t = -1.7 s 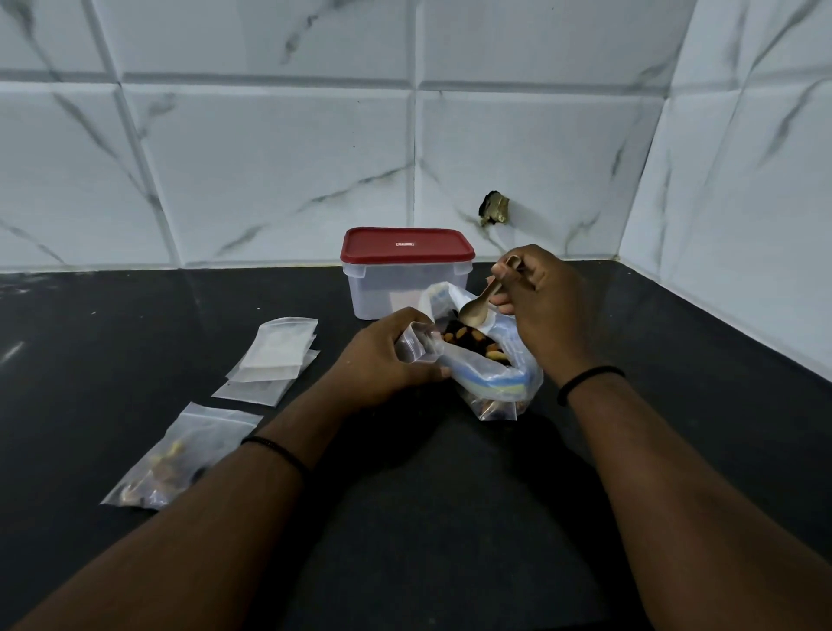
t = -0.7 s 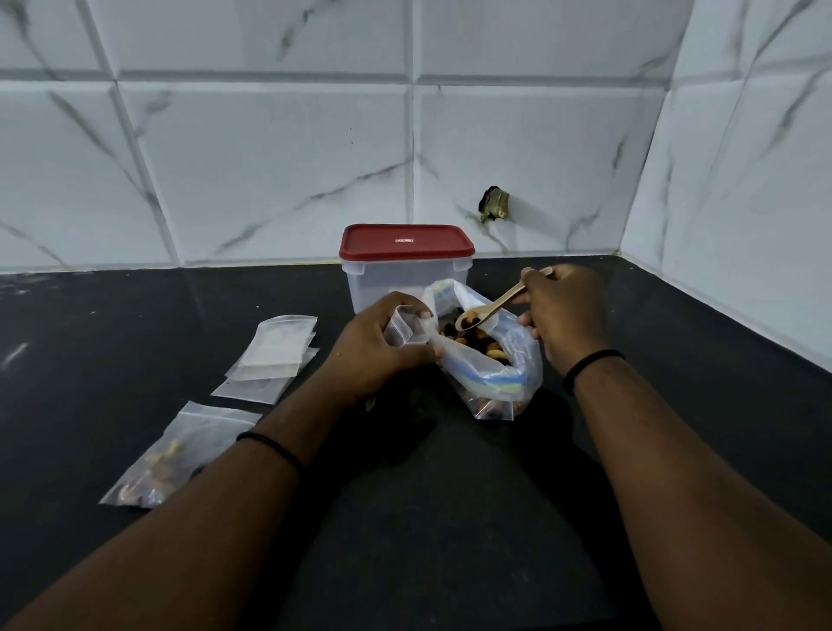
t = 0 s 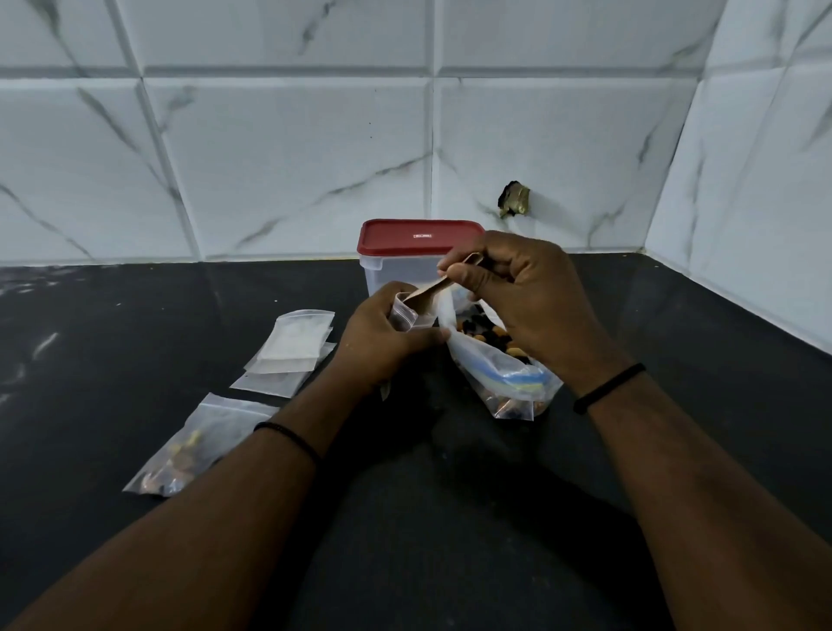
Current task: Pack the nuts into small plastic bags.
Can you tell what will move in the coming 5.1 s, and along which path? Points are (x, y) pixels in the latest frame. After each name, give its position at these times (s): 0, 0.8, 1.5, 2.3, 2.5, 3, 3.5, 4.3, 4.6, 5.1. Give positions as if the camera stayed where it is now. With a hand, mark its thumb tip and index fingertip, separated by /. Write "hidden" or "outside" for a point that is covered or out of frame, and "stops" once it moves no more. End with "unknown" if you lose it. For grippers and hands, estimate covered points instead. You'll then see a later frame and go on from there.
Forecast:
small wooden spoon: (441, 282) (490, 301) (515, 293) (466, 259) (521, 284) (503, 305) (488, 299) (510, 309) (514, 280) (451, 271)
left hand: (447, 325)/(428, 296) (452, 326)/(443, 308) (445, 317)/(432, 299) (444, 313)/(421, 287) (449, 318)/(429, 303) (454, 324)/(438, 310) (454, 326)/(437, 311) (448, 325)/(435, 308) (443, 318)/(424, 298) (442, 311)/(418, 285)
right hand: (452, 270)/(446, 264) (505, 275)/(502, 295) (549, 268)/(543, 279) (502, 231)/(496, 239) (546, 249)/(541, 268) (520, 266)/(519, 290) (501, 270)/(499, 282) (540, 290)/(532, 302) (551, 255)/(542, 268) (472, 254)/(466, 250)

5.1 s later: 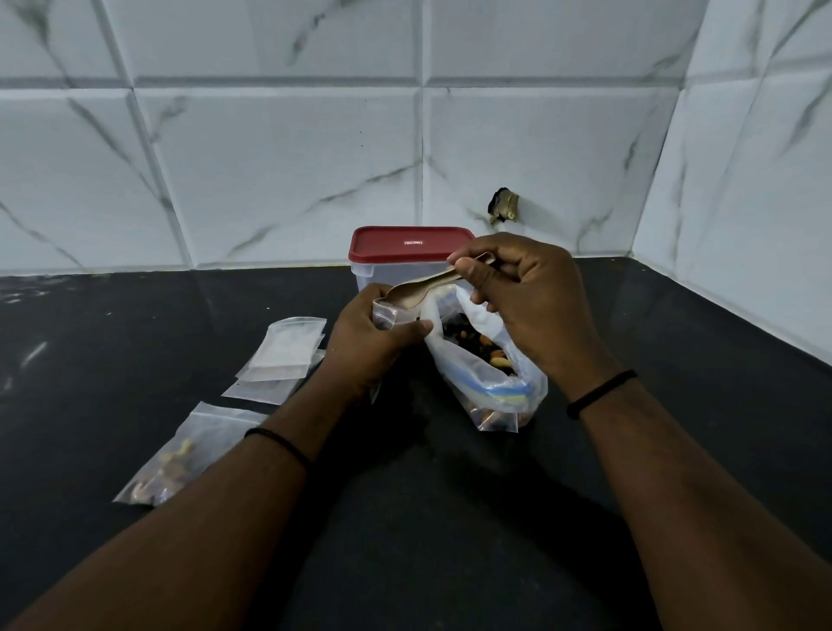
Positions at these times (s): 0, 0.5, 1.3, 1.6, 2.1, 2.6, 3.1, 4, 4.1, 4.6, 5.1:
small wooden spoon: (439, 278) (477, 304) (473, 318) (478, 323) (486, 317) (489, 282) (423, 288) (458, 315) (462, 318) (478, 330) (478, 330)
small clear zip bag: (391, 324) (402, 331) (399, 330) (398, 332) (397, 333) (391, 330) (382, 322) (366, 333) (367, 333) (417, 323) (424, 319)
left hand: (432, 317)/(408, 292) (435, 327)/(418, 312) (424, 339)/(419, 316) (421, 339)/(420, 311) (423, 333)/(415, 311) (424, 319)/(404, 301) (421, 315)/(393, 298) (329, 252)/(377, 297) (327, 253)/(372, 295) (374, 246)/(416, 300) (403, 276)/(405, 284)
right hand: (460, 261)/(454, 258) (482, 286)/(476, 290) (489, 303)/(485, 310) (504, 314)/(494, 320) (515, 305)/(502, 312) (519, 274)/(509, 281) (442, 286)/(434, 283) (432, 366)/(444, 343) (457, 364)/(456, 341) (429, 297)/(436, 314) (448, 288)/(455, 309)

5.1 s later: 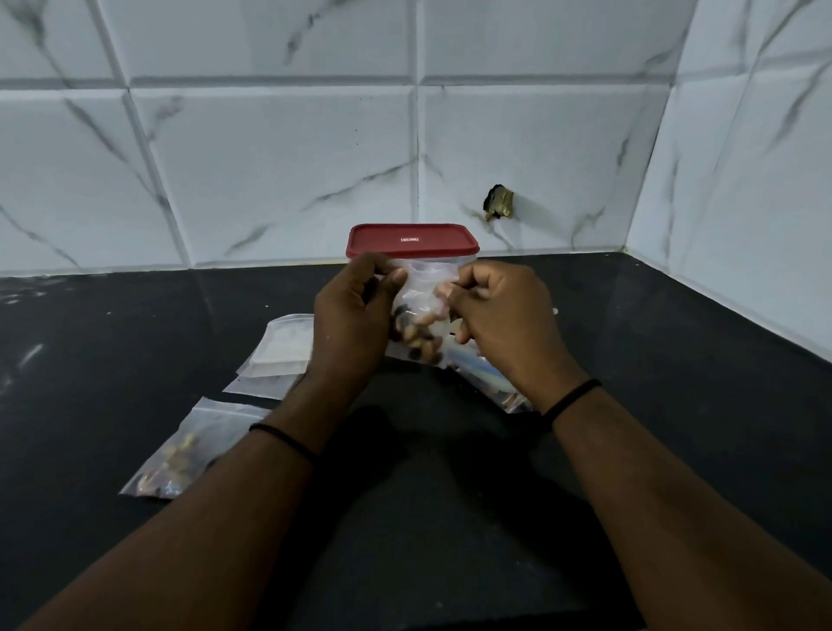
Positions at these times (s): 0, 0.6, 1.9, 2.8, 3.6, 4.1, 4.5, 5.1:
small clear zip bag: (421, 314) (427, 326) (423, 322) (427, 320) (424, 323) (426, 326) (425, 328) (438, 330)
left hand: (400, 272)/(402, 280) (406, 284)/(411, 294) (410, 292)/(412, 294) (411, 279)/(415, 288) (410, 280)/(416, 287) (408, 276)/(414, 296) (411, 276)/(419, 302) (426, 293)/(426, 291)
right hand: (444, 284)/(452, 304) (449, 273)/(454, 285) (453, 290)/(455, 295) (458, 275)/(458, 287) (454, 274)/(456, 289) (450, 275)/(453, 294) (444, 280)/(443, 289) (452, 274)/(450, 280)

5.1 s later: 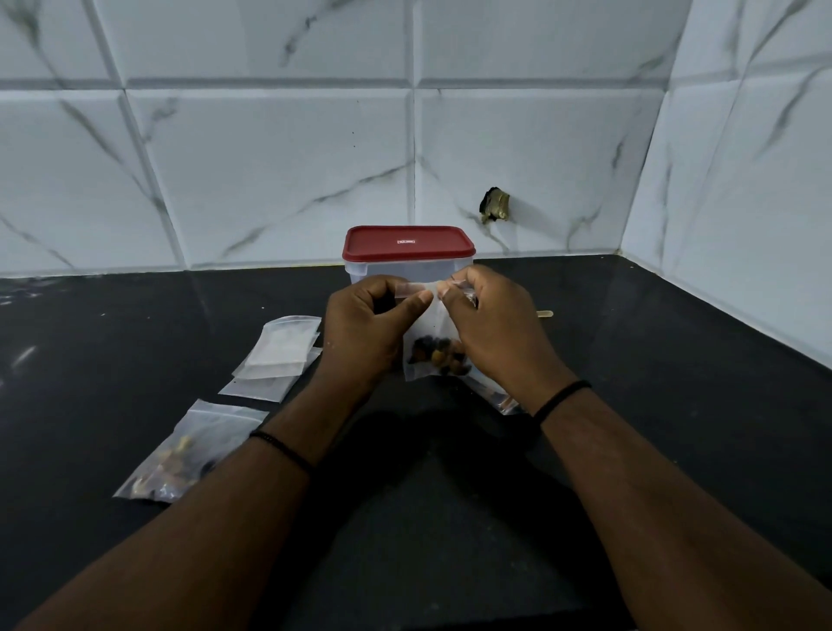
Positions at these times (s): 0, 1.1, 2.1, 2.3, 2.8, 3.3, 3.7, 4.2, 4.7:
small clear zip bag: (434, 332) (336, 365) (218, 449) (239, 454) (214, 450) (187, 446) stops
small clear zip bag: (285, 342) (285, 342) (285, 342) (285, 342) (305, 320) (365, 289) (374, 301) (370, 310) (377, 312)
left hand: (422, 295)/(422, 293) (324, 299)/(314, 330) (169, 409)/(188, 418) (259, 385)/(233, 369) (261, 385)/(213, 370) (345, 281)/(351, 295) (354, 298)/(359, 297) (359, 287)/(362, 315) (362, 312)/(361, 335)
right hand: (448, 277)/(446, 282) (380, 307)/(379, 325) (261, 376)/(286, 397) (306, 330)/(327, 354) (328, 341)/(334, 342) (384, 318)/(381, 327) (383, 277)/(398, 260) (378, 314)/(386, 314) (393, 304)/(393, 319)

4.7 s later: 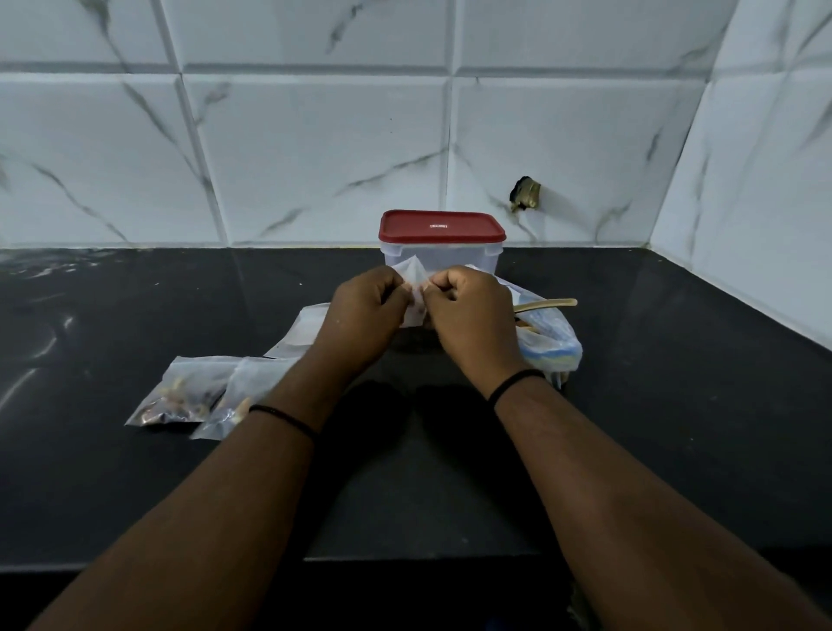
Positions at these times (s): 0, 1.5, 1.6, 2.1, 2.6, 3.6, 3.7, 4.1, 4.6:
small wooden spoon: (528, 307) (528, 307) (528, 307) (535, 305) (540, 275) (519, 299) (514, 295) (515, 291) (508, 307)
small clear zip bag: (412, 289) (426, 293) (431, 294) (469, 312) (477, 332) (458, 324) (458, 323) (457, 319) (455, 316)
left hand: (400, 288)/(398, 309) (444, 320)/(417, 279) (446, 323)/(421, 277) (483, 338)/(472, 284) (485, 359)/(487, 315) (470, 352)/(459, 308) (470, 352)/(459, 306) (465, 347)/(466, 305) (461, 342)/(470, 308)
right hand: (429, 281)/(428, 295) (437, 259)/(435, 281) (485, 239)/(481, 269) (544, 300)/(548, 306) (553, 263)/(557, 265) (532, 291)/(534, 288) (529, 287)/(530, 285) (526, 286)/(523, 284) (522, 300)/(521, 305)

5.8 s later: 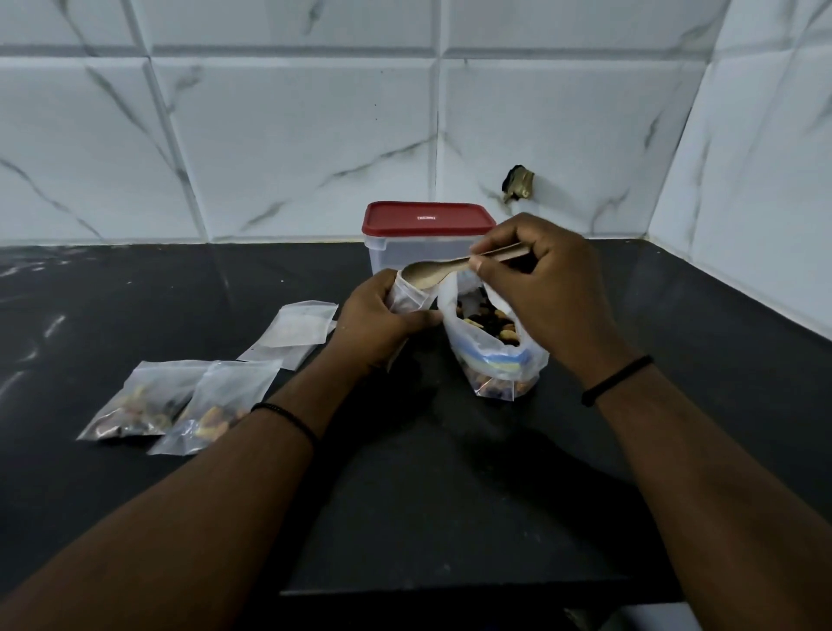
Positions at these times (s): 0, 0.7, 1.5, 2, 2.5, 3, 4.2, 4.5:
small wooden spoon: (463, 263) (490, 293) (500, 299) (499, 257) (465, 257) (496, 296) (533, 300) (502, 314)
left hand: (443, 315)/(423, 291) (444, 316)/(435, 292) (437, 318)/(432, 288) (428, 314)/(420, 286) (442, 299)/(418, 274) (452, 313)/(432, 287) stops
right hand: (476, 256)/(477, 252) (501, 285)/(494, 292) (524, 294)/(511, 300) (532, 249)/(525, 256) (487, 246)/(478, 245) (519, 281)/(507, 285) (551, 253)/(553, 271) (514, 280)/(521, 296)

